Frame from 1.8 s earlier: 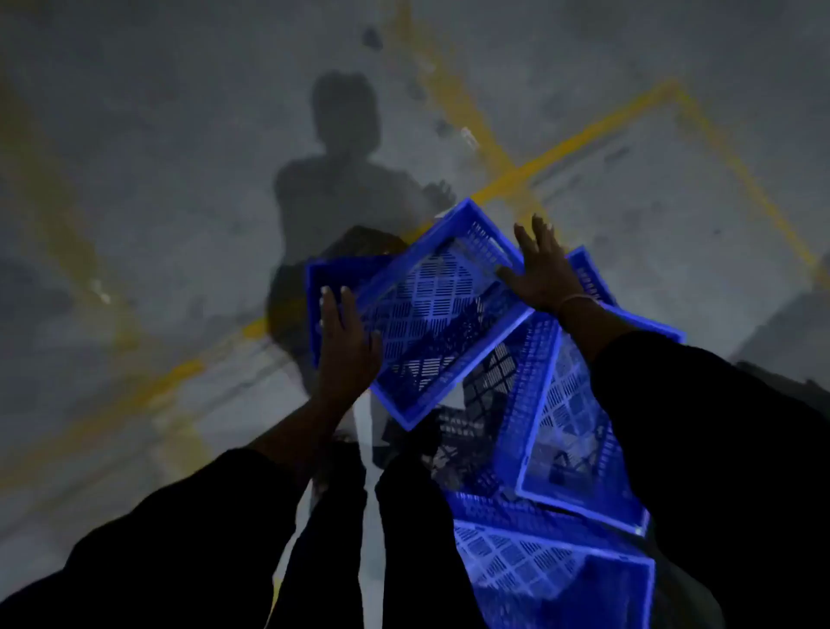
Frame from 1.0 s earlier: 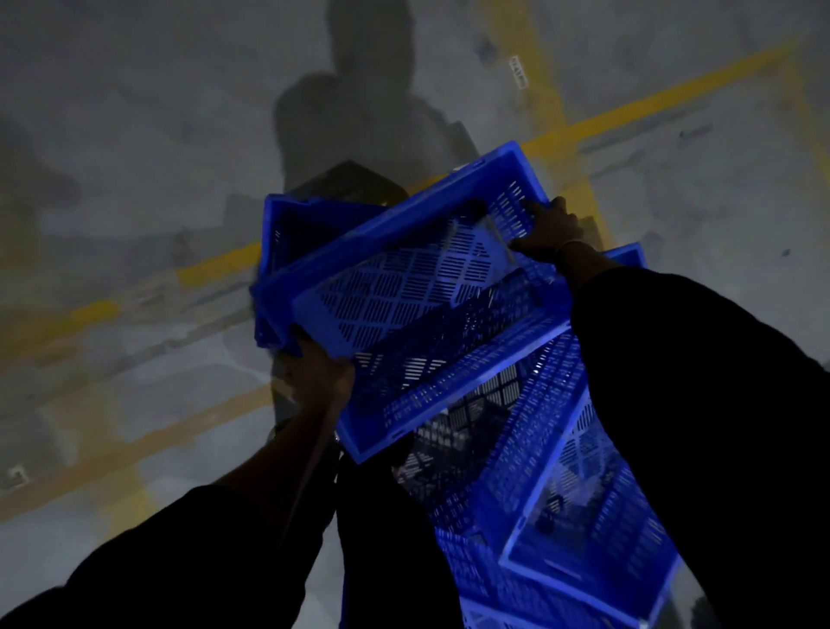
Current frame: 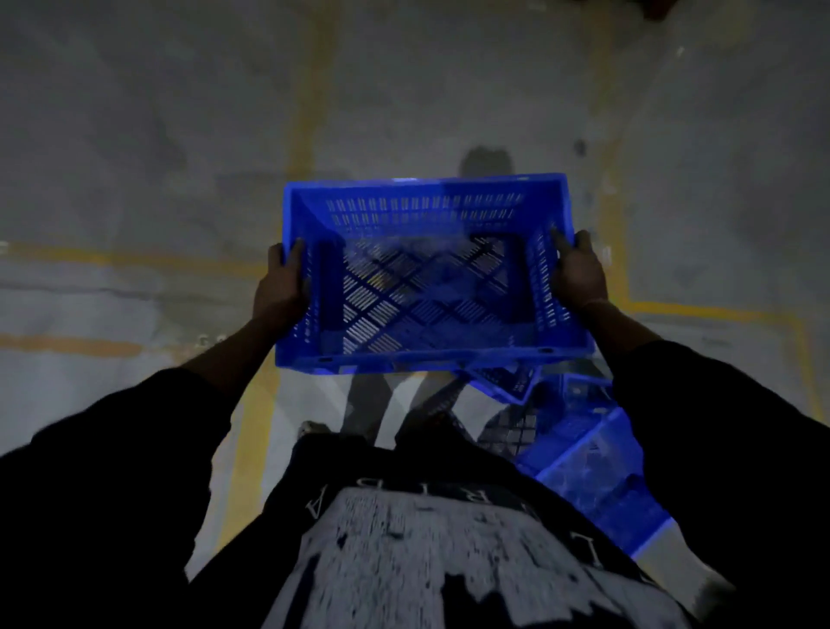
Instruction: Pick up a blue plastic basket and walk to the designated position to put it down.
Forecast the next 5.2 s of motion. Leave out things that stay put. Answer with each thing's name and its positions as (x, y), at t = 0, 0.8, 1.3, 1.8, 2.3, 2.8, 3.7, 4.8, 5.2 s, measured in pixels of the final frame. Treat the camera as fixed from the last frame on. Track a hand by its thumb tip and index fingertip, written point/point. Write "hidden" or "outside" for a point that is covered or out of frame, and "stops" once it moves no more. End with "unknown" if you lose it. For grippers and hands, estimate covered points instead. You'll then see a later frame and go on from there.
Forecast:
blue perforated plastic basket: (431, 275) (55, 258) outside outside outside outside outside outside outside
left hand: (307, 281)/(296, 244) outside outside outside outside outside outside outside outside
right hand: (555, 273)/(557, 234) (190, 162)/(171, 127) outside outside outside outside outside outside outside

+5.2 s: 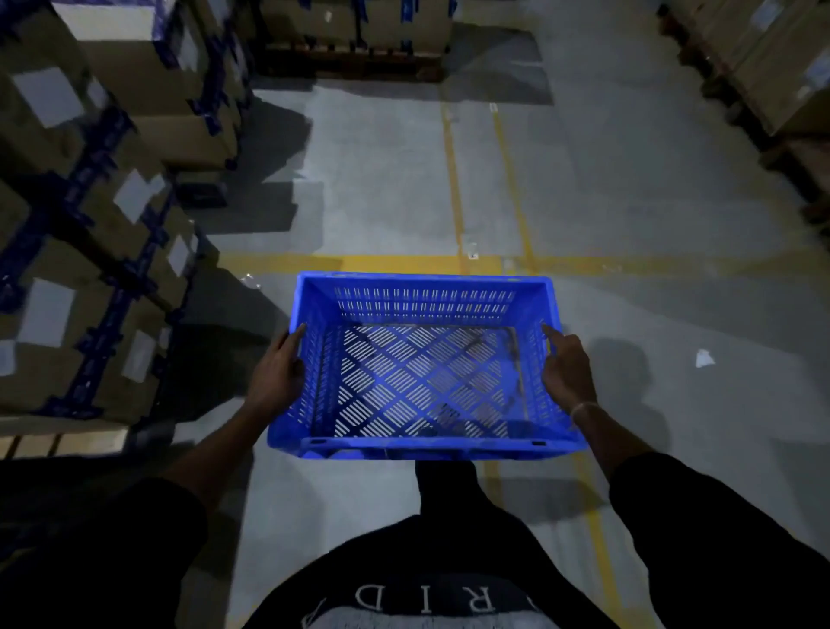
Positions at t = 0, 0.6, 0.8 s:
blue perforated plastic basket: (425, 367) (425, 243) (418, 238)
left hand: (303, 368)/(303, 326) (334, 250)/(337, 221) (341, 243)/(342, 218)
right hand: (557, 359)/(549, 327) (514, 248)/(510, 225) (498, 245)/(496, 225)

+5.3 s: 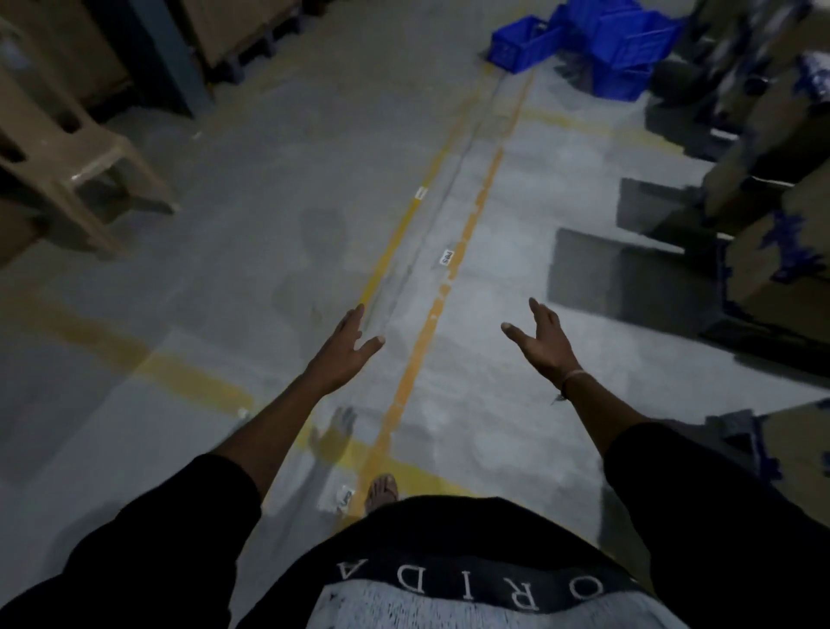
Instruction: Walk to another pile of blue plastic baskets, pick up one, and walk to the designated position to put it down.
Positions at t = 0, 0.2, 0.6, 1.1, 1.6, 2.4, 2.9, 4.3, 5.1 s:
left hand: (383, 338)/(362, 306) (400, 279)/(388, 251) (460, 208)/(451, 188) (509, 129)/(497, 114) (522, 56)/(516, 44) outside outside outside outside
right hand: (505, 324)/(532, 301) (516, 280)/(545, 268) (553, 217)/(578, 220) (585, 133)/(606, 139) (590, 60)/(611, 72) outside/(654, 0) outside outside outside

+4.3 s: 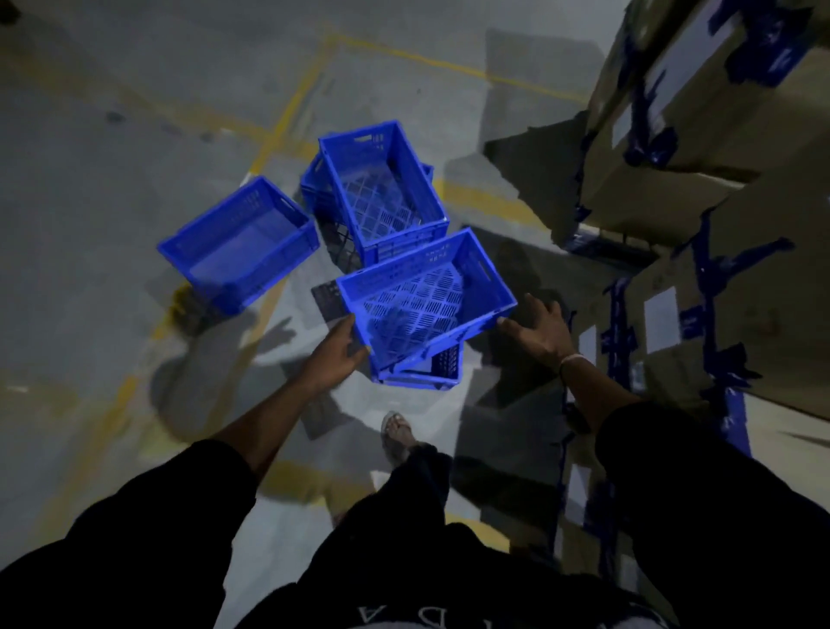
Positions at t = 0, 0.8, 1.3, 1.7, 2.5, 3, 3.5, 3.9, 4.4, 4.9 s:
blue perforated plastic basket: (425, 300) (425, 300) (422, 303) (421, 293) (353, 300) (236, 413) (71, 626) outside outside outside
left hand: (368, 349)/(355, 317) (384, 299)/(362, 294) (381, 313)/(355, 309) (366, 308)/(341, 300) (281, 413)/(231, 390) (200, 616)/outside outside outside outside unknown
right hand: (502, 319)/(527, 297) (479, 262)/(487, 248) (468, 272)/(477, 258) (479, 259)/(481, 237) (432, 199)/(403, 175) (271, 260)/(224, 250) (35, 454)/outside outside outside unknown

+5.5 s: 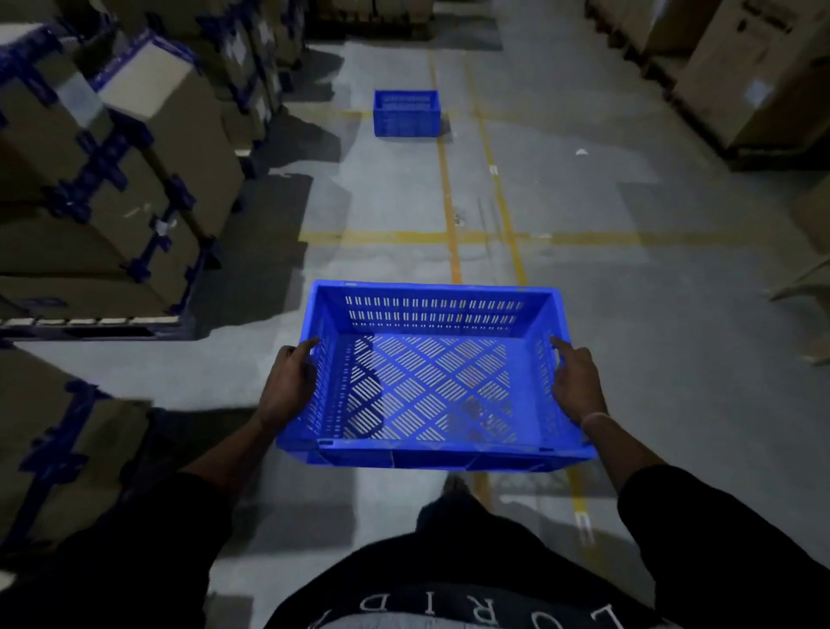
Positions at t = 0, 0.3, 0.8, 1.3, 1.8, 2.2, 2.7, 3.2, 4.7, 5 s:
blue perforated plastic basket: (437, 376) (447, 274) (420, 177) (412, 110) (419, 59) (410, 40) (406, 20) (411, 18) (406, 72) (408, 72)
left hand: (310, 372)/(316, 342) (338, 272)/(340, 250) (340, 177)/(343, 157) (343, 109)/(346, 95) (361, 60)/(362, 48) (358, 41)/(360, 31) (362, 18)/(362, 12) (373, 15)/(370, 15) (374, 74)/(377, 68) (378, 75)/(378, 65)
right hand: (565, 374)/(557, 344) (557, 266)/(551, 243) (505, 168)/(500, 152) (481, 105)/(477, 94) (478, 53)/(475, 44) (461, 35)/(459, 29) (453, 18)/(450, 13) (451, 18)/(449, 14) (439, 74)/(437, 69) (431, 78)/(436, 72)

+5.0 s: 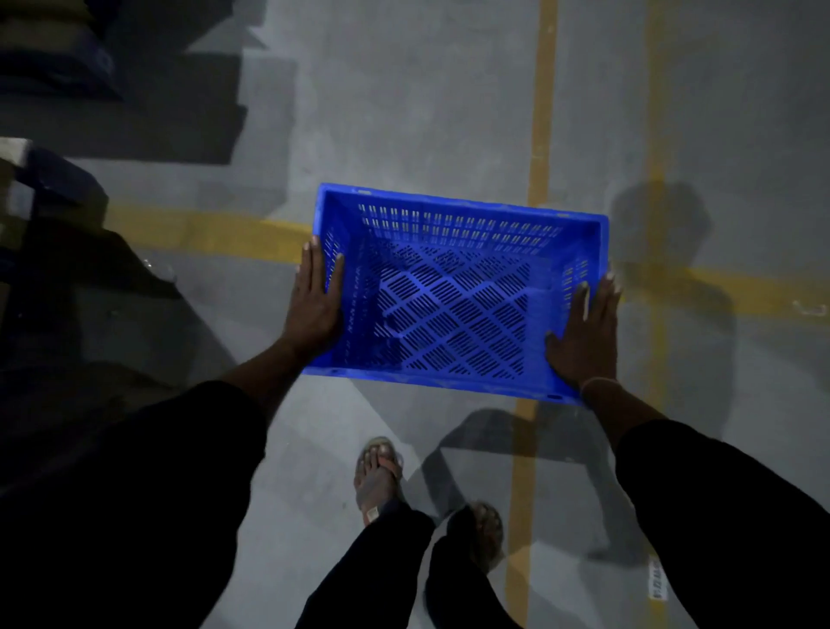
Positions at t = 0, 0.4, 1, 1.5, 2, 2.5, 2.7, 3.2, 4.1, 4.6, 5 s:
left hand: (330, 307)/(333, 253) (356, 319)/(337, 262) (449, 510)/(464, 327) outside unknown
right hand: (549, 339)/(581, 293) (546, 328)/(584, 287) (764, 569)/outside unknown

